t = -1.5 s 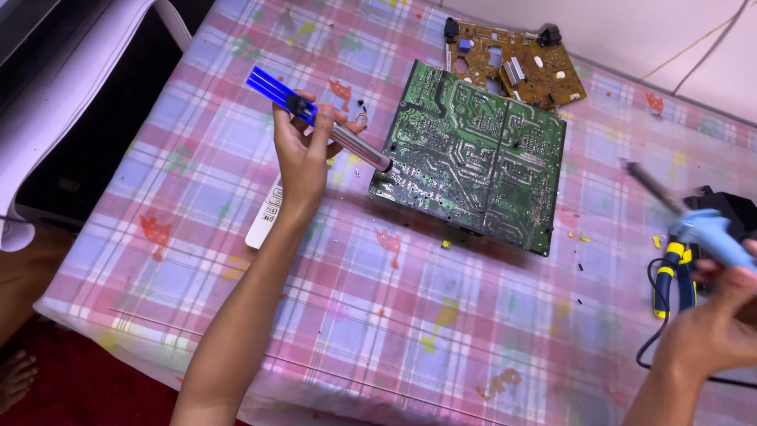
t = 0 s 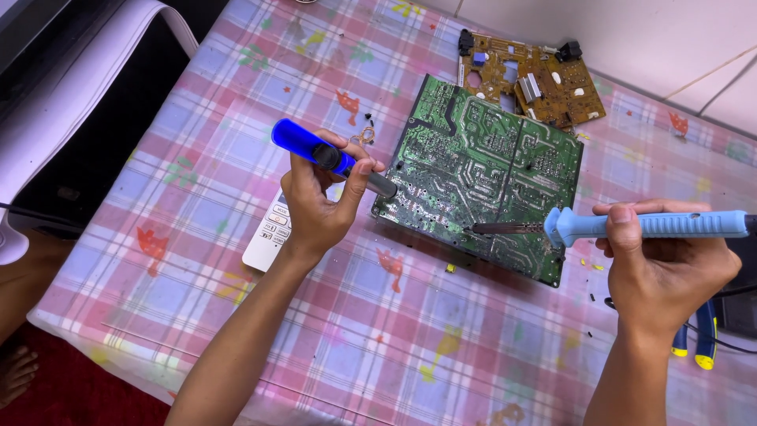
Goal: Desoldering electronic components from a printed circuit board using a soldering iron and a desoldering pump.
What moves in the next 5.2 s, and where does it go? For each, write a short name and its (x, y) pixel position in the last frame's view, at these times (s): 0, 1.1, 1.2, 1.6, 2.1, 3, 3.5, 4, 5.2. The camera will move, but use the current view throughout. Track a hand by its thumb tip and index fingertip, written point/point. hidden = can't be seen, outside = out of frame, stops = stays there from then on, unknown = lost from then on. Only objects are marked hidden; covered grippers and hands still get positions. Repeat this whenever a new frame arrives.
blue and silver desoldering pump: (341, 162) (330, 154) (325, 152) (309, 148) (385, 189) (404, 194) (406, 196) (400, 191) (412, 207)
light blue soldering iron: (603, 226) (602, 226) (602, 225) (602, 221) (602, 221) (598, 223) (584, 233) (572, 217) (577, 224)
left hand: (366, 162)/(343, 146) (355, 151)/(331, 138) (347, 147)/(327, 137) (331, 144)/(313, 127) (403, 191)/(393, 173) (426, 206)/(408, 174) (429, 208)/(412, 176) (421, 203)/(407, 176) (429, 223)/(420, 195)
right hand: (622, 199)/(627, 213) (619, 211)/(628, 214) (622, 212)/(626, 215) (627, 202)/(633, 210) (628, 202)/(635, 211) (622, 204)/(630, 212) (587, 227)/(599, 222) (564, 208)/(581, 203) (571, 218)/(586, 210)

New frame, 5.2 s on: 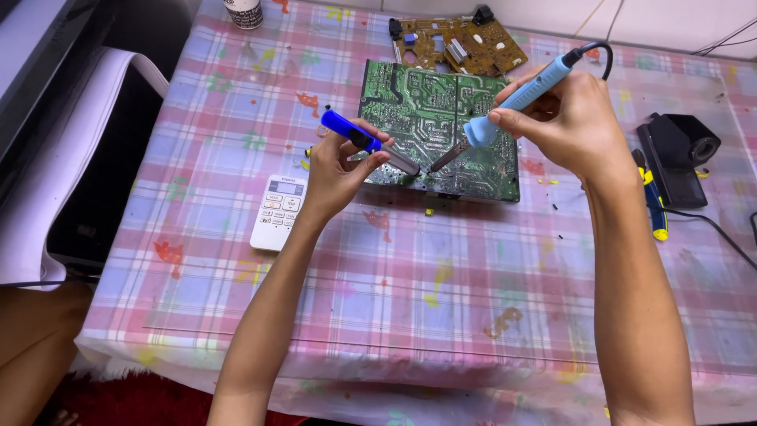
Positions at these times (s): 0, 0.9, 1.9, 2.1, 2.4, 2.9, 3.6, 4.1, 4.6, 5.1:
blue and silver desoldering pump: (373, 144) (369, 142) (371, 143) (373, 143) (374, 144) (390, 150) (392, 126) (315, 130) (306, 126) (303, 127)
light blue soldering iron: (497, 118) (484, 98) (498, 104) (511, 116) (531, 135) (537, 157) (555, 159) (539, 164) stops
left hand: (389, 153)/(377, 133) (386, 152)/(375, 131) (386, 153)/(377, 133) (389, 153)/(381, 134) (390, 153)/(381, 134) (402, 163)/(397, 142) (407, 138)/(399, 117) (329, 127)/(310, 118) (317, 123)/(300, 114) (315, 123)/(298, 116)
right hand: (490, 115)/(500, 106) (475, 92)/(490, 85) (492, 100)/(500, 89) (510, 107)/(515, 103) (533, 127)/(541, 125) (550, 148)/(556, 148) (576, 152)/(582, 153) (555, 154)/(562, 160) stops

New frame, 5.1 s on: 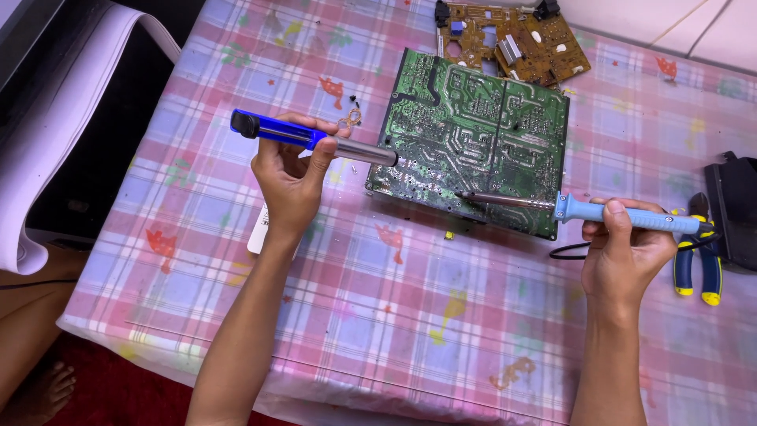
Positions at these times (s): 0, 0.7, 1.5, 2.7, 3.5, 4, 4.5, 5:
blue and silver desoldering pump: (317, 141) (348, 155) (350, 157) (321, 147) (272, 155) (286, 177) (290, 170) (275, 183)
light blue soldering iron: (583, 211) (584, 209) (586, 214) (531, 150) (520, 147) (514, 136) stops
left hand: (331, 138)/(313, 127) (364, 155)/(347, 141) (367, 159)/(351, 143) (340, 145)/(320, 134) (262, 145)/(290, 153) (260, 167)/(303, 188) (289, 159)/(279, 156) (230, 165)/(290, 154)
right hand: (613, 202)/(617, 208) (610, 196)/(609, 208) (618, 205)/(620, 216) (515, 153)/(533, 146) (510, 151)/(527, 135) (501, 143)/(518, 125) (502, 148)/(519, 131) (507, 139)/(523, 126)

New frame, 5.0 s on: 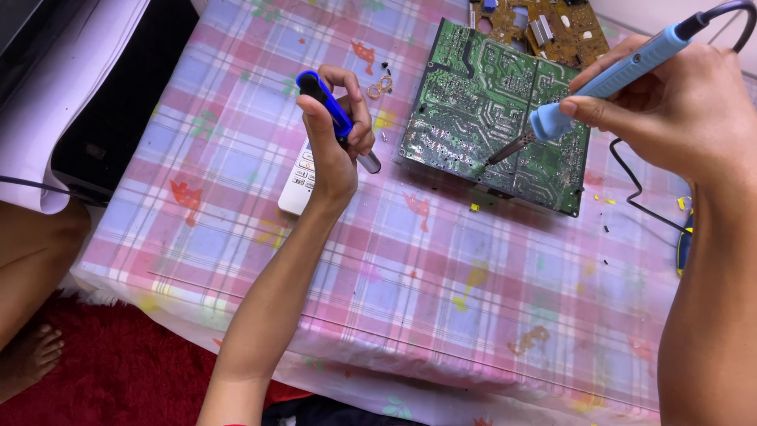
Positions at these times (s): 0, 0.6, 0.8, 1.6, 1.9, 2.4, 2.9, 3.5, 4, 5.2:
blue and silver desoldering pump: (342, 124) (367, 105) (362, 100) (384, 113) (397, 106) (428, 126) (424, 120) (423, 119) (412, 111) (392, 101)
light blue soldering iron: (575, 103) (584, 94) (583, 102) (582, 106) (606, 122) (632, 191) (624, 195) (624, 196) (628, 154) (605, 155)
left hand: (309, 96)/(353, 99) (378, 103)/(347, 100) (385, 97)/(366, 68) (401, 111)/(386, 98) (417, 110)/(399, 82) (445, 136)/(429, 109) (441, 130)/(419, 103) (441, 130)/(420, 102) (430, 121)/(408, 92) (411, 105)/(385, 81)
right hand: (567, 102)/(583, 89) (572, 90)/(591, 80) (574, 98)/(591, 84) (566, 109)/(592, 94) (598, 117)/(613, 107) (660, 185)/(660, 191) (654, 191)/(651, 198) (651, 191)/(651, 200) (634, 139)/(647, 140) (601, 165)/(608, 148)

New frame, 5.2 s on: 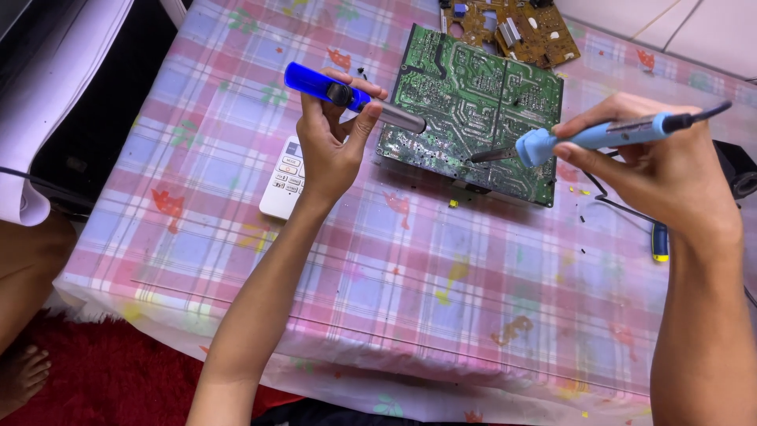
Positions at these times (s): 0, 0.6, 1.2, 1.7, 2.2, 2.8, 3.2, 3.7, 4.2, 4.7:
blue and silver desoldering pump: (358, 101) (357, 99) (352, 96) (370, 107) (391, 120) (398, 127) (402, 127) (393, 120) (389, 117) (375, 110)
light blue soldering iron: (561, 142) (532, 235) (539, 237) (556, 231) (525, 243) (529, 241) (526, 243) (564, 228) (581, 189) (578, 161)
left hand: (377, 104)/(350, 82) (376, 103)/(347, 80) (371, 101)/(343, 78) (388, 112)/(363, 89) (410, 126)/(386, 103) (416, 134)/(393, 108) (417, 134)/(395, 112) (408, 126)/(386, 102) (405, 123)/(381, 100) (391, 114)/(365, 91)
right hand: (558, 151)/(563, 136) (535, 255)/(537, 253) (545, 256)/(552, 251) (563, 244)/(572, 240) (529, 262)/(536, 254) (526, 260)/(538, 252) (526, 260)/(537, 253) (580, 236)/(578, 230) (606, 188)/(605, 190) (604, 156)/(598, 155)

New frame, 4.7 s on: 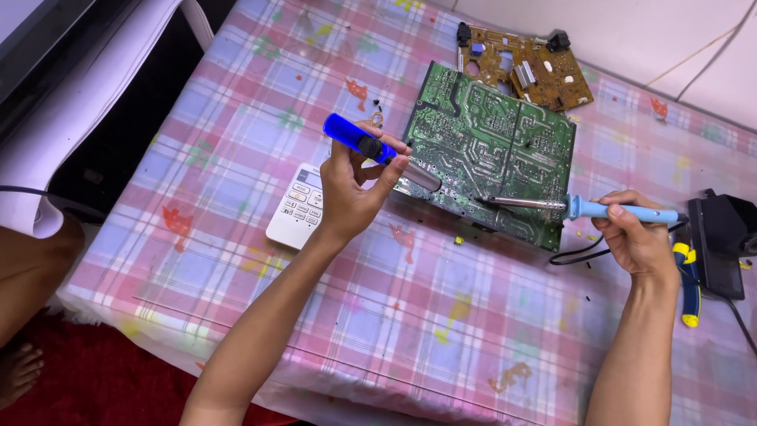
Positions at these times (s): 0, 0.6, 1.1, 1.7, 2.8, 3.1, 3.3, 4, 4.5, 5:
blue and silver desoldering pump: (386, 154) (375, 145) (377, 145) (378, 146) (371, 144) (361, 138) (361, 137) (359, 138) (395, 158) (411, 167)
light blue soldering iron: (584, 208) (591, 204) (581, 202) (576, 206) (561, 153) (541, 147) (537, 147) (531, 147) (534, 154) (542, 156)
left hand: (401, 159)/(377, 135) (391, 149)/(365, 128) (393, 149)/(368, 127) (395, 150)/(369, 128) (389, 147)/(362, 125) (379, 141)/(350, 119) (378, 140)/(349, 118) (378, 140)/(349, 118) (413, 167)/(391, 136) (425, 181)/(409, 150)
right hand: (611, 206)/(605, 204) (617, 198)/(613, 204) (607, 196)/(604, 203) (602, 200)/(599, 207) (559, 139)/(568, 146) (534, 149)/(537, 142) (527, 154)/(538, 137) (522, 157)/(549, 136) (530, 165)/(543, 144) (531, 163)/(551, 150)

